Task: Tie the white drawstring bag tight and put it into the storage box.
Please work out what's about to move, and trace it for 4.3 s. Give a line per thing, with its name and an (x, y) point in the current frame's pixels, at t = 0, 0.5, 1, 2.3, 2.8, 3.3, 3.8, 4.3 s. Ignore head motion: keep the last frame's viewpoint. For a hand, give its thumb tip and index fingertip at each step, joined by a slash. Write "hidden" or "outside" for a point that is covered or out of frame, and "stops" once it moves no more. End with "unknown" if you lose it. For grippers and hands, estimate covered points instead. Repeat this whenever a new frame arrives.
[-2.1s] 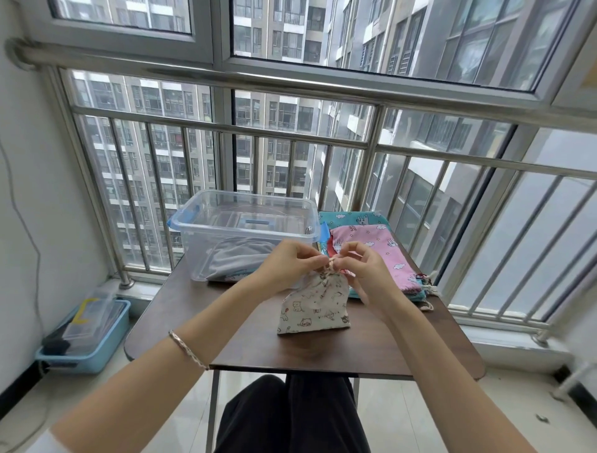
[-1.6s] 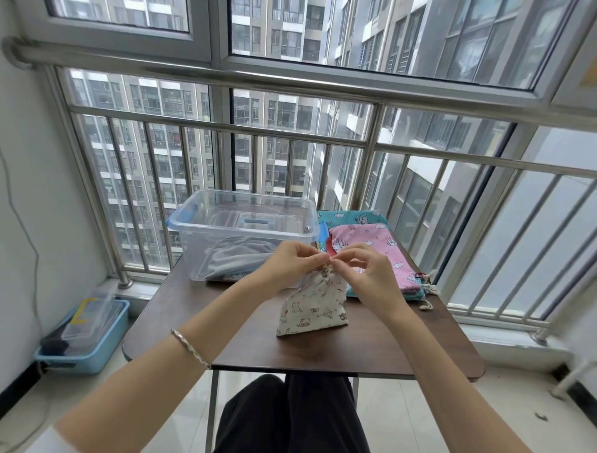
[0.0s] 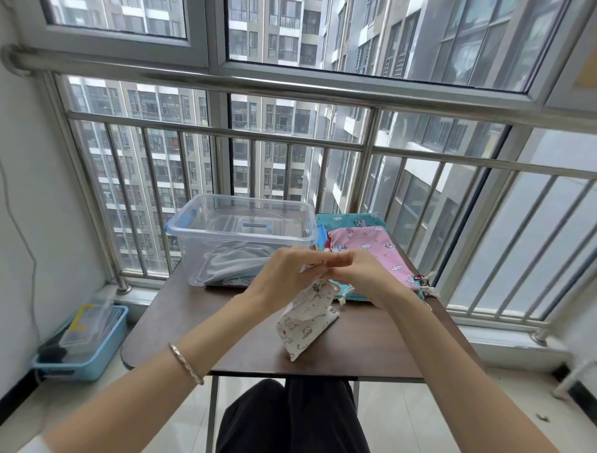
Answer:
white patterned drawstring bag: (308, 318) (309, 320) (311, 317) (321, 298) (316, 306) (347, 216) (263, 177) (249, 246)
left hand: (325, 267)/(339, 251) (321, 271)/(313, 256) (320, 273)/(323, 251) (330, 252)/(332, 260) (319, 263)/(323, 272) (312, 209)/(318, 216) (245, 189)/(241, 181) (235, 239)/(228, 237)
right hand: (320, 276)/(313, 267) (324, 278)/(324, 268) (320, 271)/(314, 269) (324, 252)/(327, 253) (337, 260)/(338, 259) (349, 168)/(347, 165) (295, 181)/(295, 169) (278, 230)/(276, 230)

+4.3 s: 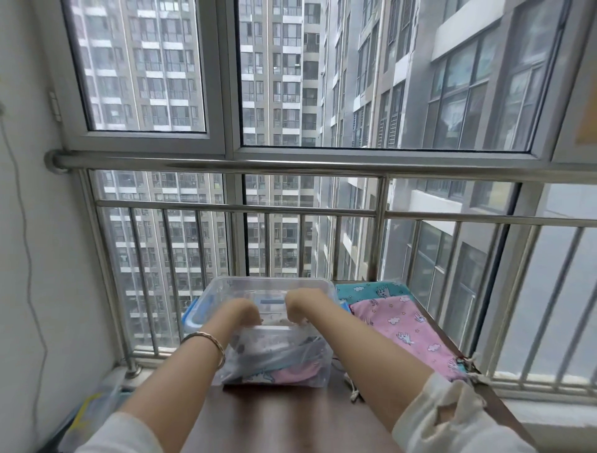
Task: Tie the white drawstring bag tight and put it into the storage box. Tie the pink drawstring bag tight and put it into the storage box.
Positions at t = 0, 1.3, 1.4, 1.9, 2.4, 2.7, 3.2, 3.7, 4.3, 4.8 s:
white patterned drawstring bag: (271, 338) (280, 352) (280, 352) (280, 352) (280, 352) (280, 352) (280, 352) (280, 352) hidden hidden
pink unicorn drawstring bag: (407, 332) (428, 349) (432, 345) (448, 328) (473, 362) (419, 419) (389, 443) outside outside (387, 445)
left hand: (253, 326)/(246, 321) (383, 362)/(390, 360) (388, 345)/(393, 349) (390, 267)/(393, 270) (355, 244)/(360, 249) (316, 269)/(322, 277) (241, 267)/(251, 282) (315, 223)/(330, 231) (357, 256)/(361, 284) (364, 288)/(344, 288)
right hand: (299, 313)/(296, 311) (457, 383)/(442, 377) (450, 371)/(441, 369) (461, 275)/(445, 275) (446, 239)/(430, 230) (403, 277)/(386, 276) (411, 297)/(427, 316) (360, 249)/(332, 283) (347, 267)/(347, 289) (359, 264)/(353, 276)

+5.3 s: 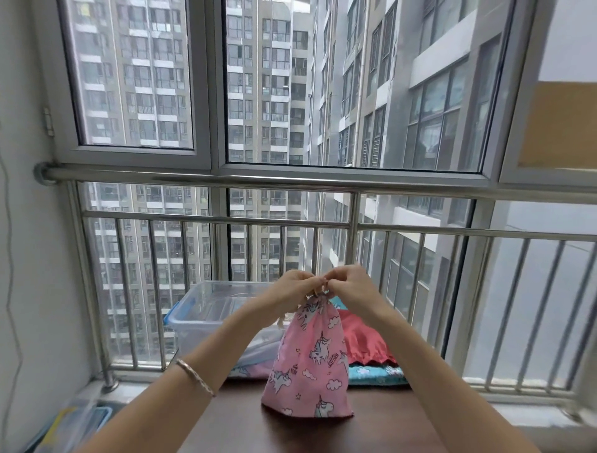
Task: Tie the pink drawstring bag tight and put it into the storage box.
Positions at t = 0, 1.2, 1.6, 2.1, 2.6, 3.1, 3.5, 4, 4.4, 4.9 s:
left hand: (326, 277)/(326, 295) (305, 274)/(310, 284) (297, 275)/(302, 285) (303, 279)/(305, 287) (321, 277)/(325, 270) (323, 263)/(320, 274) (326, 290)/(327, 294) (324, 287)/(318, 298) (320, 283)/(317, 294) (304, 292)/(304, 294)
right hand: (325, 285)/(316, 287) (351, 259)/(340, 261) (322, 255)/(329, 261) (341, 272)/(324, 280) (326, 304)/(321, 313) (322, 275)/(318, 287) (320, 284)/(322, 285) (322, 290)/(317, 292) (320, 288)/(324, 281) (337, 290)/(337, 293)

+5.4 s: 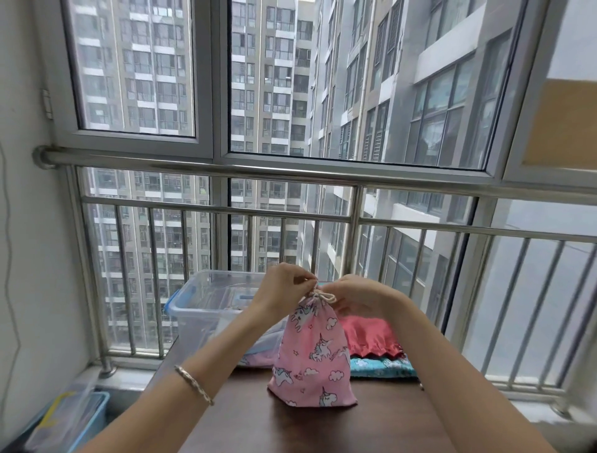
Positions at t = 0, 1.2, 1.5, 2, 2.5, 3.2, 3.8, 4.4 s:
pink unicorn drawstring bag: (313, 355) (315, 353) (316, 354) (317, 356) (323, 289) (260, 255) (248, 306) (256, 322)
left hand: (314, 282)/(315, 277) (320, 283)/(318, 293) (319, 280)/(321, 291) (300, 287)/(299, 293) (309, 280)/(315, 293) (240, 253)/(245, 248) (224, 306)/(220, 303) (252, 326)/(244, 320)
right hand: (317, 295)/(319, 305) (322, 294)/(324, 296) (318, 283)/(325, 277) (331, 295)/(334, 297) (332, 226)/(331, 221) (315, 235)/(311, 234) (284, 303)/(282, 309) (258, 308)/(271, 310)

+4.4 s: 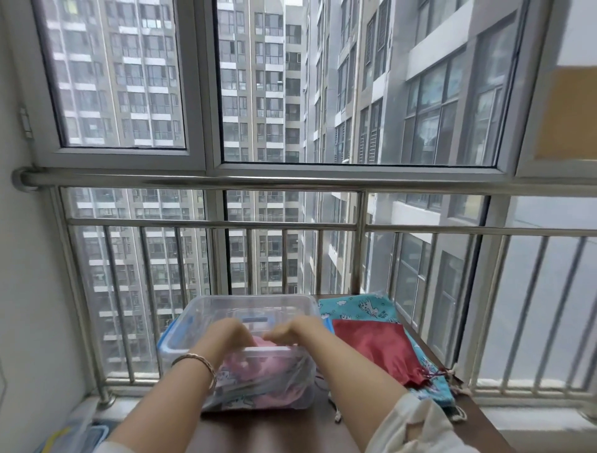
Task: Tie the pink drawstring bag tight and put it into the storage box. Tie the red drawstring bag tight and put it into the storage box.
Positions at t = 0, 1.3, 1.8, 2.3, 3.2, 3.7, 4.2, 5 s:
pink unicorn drawstring bag: (261, 360) (252, 404) stops
red satin drawstring bag: (378, 347) (378, 352) (399, 342) (351, 389) (330, 388) (322, 396) (331, 393) (328, 411)
left hand: (258, 359)/(248, 350) (344, 375)/(351, 366) (364, 311)/(368, 323) (319, 365)/(305, 373) (278, 371)/(276, 373) (252, 365)/(257, 369) (224, 348)/(226, 367) (226, 331)/(241, 335)
right hand: (262, 337)/(277, 335) (437, 390)/(420, 371) (432, 320)/(440, 337) (384, 344)/(397, 357) (388, 354)/(385, 358) (394, 355)/(405, 376) (417, 353)/(433, 366) (416, 357)/(415, 365)

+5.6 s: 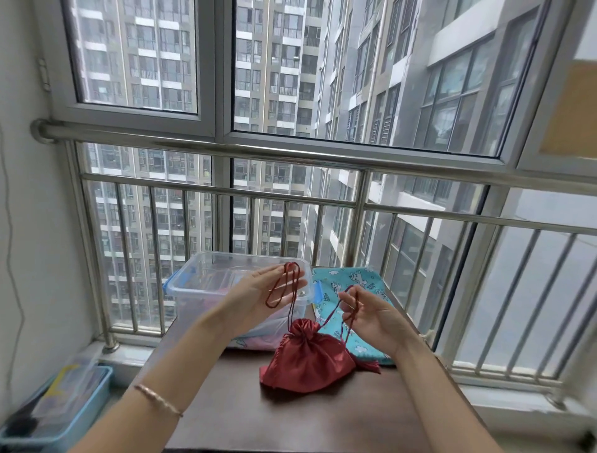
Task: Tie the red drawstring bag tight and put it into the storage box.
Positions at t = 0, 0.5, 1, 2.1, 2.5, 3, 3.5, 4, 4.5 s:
red satin drawstring bag: (308, 360) (309, 367) (312, 381) (313, 379) (313, 374) (314, 376) (313, 373) (312, 377) (308, 380)
left hand: (287, 272)/(302, 272) (304, 298)/(318, 281) (324, 314)/(331, 287) (324, 322)/(313, 341) (323, 321)/(325, 334) (323, 318)/(316, 334) (305, 328)/(295, 345) (284, 339)/(274, 350) (298, 326)/(303, 328)
right hand: (348, 291)/(345, 293) (340, 297)/(325, 285) (312, 329)/(312, 345) (334, 349)/(308, 329) (328, 340)/(319, 346) (316, 320)/(317, 312) (356, 322)/(357, 331) (343, 329)/(352, 351) (317, 336)/(318, 347)

